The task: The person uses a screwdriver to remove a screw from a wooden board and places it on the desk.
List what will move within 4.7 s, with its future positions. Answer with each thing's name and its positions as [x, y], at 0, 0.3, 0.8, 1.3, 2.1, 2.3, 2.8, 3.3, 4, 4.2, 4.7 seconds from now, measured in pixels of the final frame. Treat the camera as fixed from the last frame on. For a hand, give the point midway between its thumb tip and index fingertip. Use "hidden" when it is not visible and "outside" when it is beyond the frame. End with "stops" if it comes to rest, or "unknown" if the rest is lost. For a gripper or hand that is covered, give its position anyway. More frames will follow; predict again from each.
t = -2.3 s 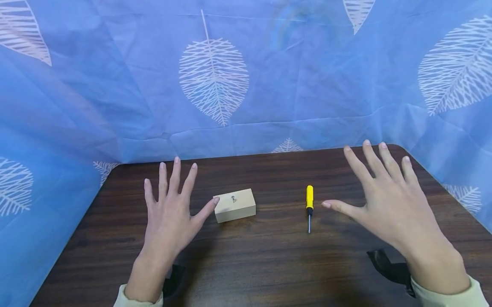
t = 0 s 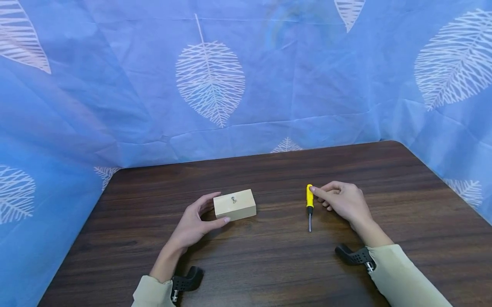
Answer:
yellow-handled screwdriver: [310, 205] [309, 204] [311, 204] [318, 180] [277, 169] [269, 166] [248, 161] [232, 170] [228, 176] stops
right hand: [319, 191] [314, 195] [315, 197] [326, 173] [284, 165] [275, 161] [253, 160] [236, 169] [231, 176] [231, 174] [226, 175]

